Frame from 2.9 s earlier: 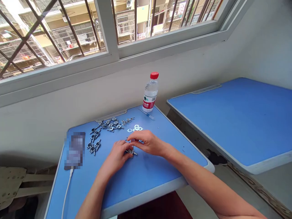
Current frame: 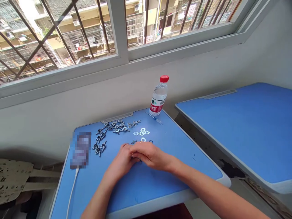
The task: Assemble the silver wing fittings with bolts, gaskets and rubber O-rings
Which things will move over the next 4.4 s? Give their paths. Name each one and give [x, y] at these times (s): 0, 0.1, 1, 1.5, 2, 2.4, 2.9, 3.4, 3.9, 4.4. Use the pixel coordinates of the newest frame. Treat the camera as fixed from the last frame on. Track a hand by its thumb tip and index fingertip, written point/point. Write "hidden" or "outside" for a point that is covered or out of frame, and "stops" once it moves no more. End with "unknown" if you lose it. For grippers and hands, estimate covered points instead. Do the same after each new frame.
right hand: [134, 152]/[131, 157] [132, 153]/[130, 156] [135, 148]/[128, 148] [135, 148]/[135, 152] [137, 148]/[131, 151] [134, 147]/[136, 151] [139, 150]/[129, 148] [144, 144]/[139, 147] [142, 146]/[138, 150] [143, 148]/[136, 152]

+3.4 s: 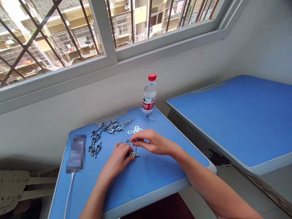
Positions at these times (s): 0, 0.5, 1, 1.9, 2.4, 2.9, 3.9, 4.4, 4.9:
right hand: [134, 143]/[131, 145] [133, 145]/[129, 148] [134, 147]/[128, 151] [132, 142]/[131, 146] [129, 148]/[128, 151] [130, 148]/[126, 153] [128, 150]/[126, 154] [126, 150]/[118, 149] [126, 146]/[126, 151]

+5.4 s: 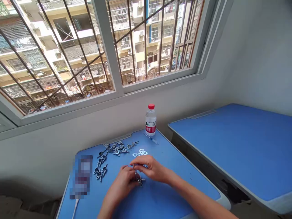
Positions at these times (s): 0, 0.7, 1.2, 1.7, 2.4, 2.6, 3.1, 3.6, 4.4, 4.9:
left hand: [136, 182]/[139, 185] [135, 181]/[138, 178] [135, 180]/[140, 177] [136, 180]/[141, 180] stops
right hand: [133, 167]/[129, 168] [134, 164]/[130, 164] [134, 166]/[131, 167] [135, 168]/[128, 170] [138, 160]/[137, 163] [137, 163]/[136, 167] [136, 167]/[136, 171] [137, 162]/[137, 165] [135, 169]/[131, 171] [135, 170]/[128, 172]

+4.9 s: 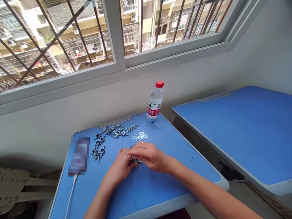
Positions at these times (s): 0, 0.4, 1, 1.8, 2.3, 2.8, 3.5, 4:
right hand: [135, 154]/[126, 156] [133, 153]/[131, 157] [137, 148]/[137, 151] [136, 151]/[137, 153] [137, 149]/[138, 151] [135, 151]/[133, 153] [135, 153]/[127, 153] [135, 154]/[125, 153]

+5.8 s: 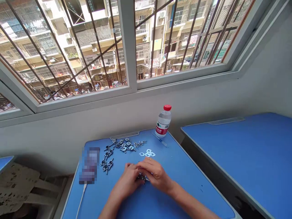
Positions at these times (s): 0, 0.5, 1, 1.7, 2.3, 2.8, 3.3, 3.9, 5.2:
small thin screwdriver: hidden hidden hidden hidden [142, 170] [143, 170] [143, 169] [148, 157] [150, 155]
left hand: [143, 180]/[145, 181] [143, 181]/[145, 181] [140, 181]/[142, 183] [142, 181]/[142, 181] [140, 181]/[144, 179] [140, 180]/[143, 180] [138, 181]/[143, 179] [117, 156]/[119, 155] [112, 150]/[114, 147]
right hand: [141, 167]/[136, 170] [140, 168]/[136, 167] [141, 170]/[134, 166] [140, 171]/[133, 172] [144, 166]/[139, 166] [141, 169]/[138, 171] [143, 163]/[142, 164] [150, 153]/[149, 152] [152, 150]/[151, 149]

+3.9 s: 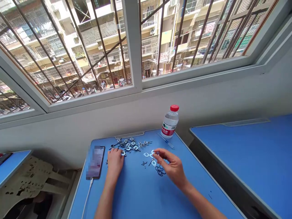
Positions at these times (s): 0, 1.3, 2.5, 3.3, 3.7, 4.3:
small thin screwdriver: [152, 159] [155, 157] [155, 156] [157, 155] [167, 155] hidden
silver wing fitting with dark center: hidden hidden [136, 173] [139, 173] [141, 175] [141, 176]
left hand: [122, 155]/[123, 154] [117, 149]/[119, 146] [141, 175]/[138, 166] [137, 177]/[140, 173] [142, 179]/[142, 176] [138, 169]/[140, 172]
right hand: [154, 155]/[153, 154] [156, 152]/[155, 150] [157, 152]/[156, 150] [158, 150]/[157, 148] [165, 144]/[161, 143] [155, 153]/[154, 156]

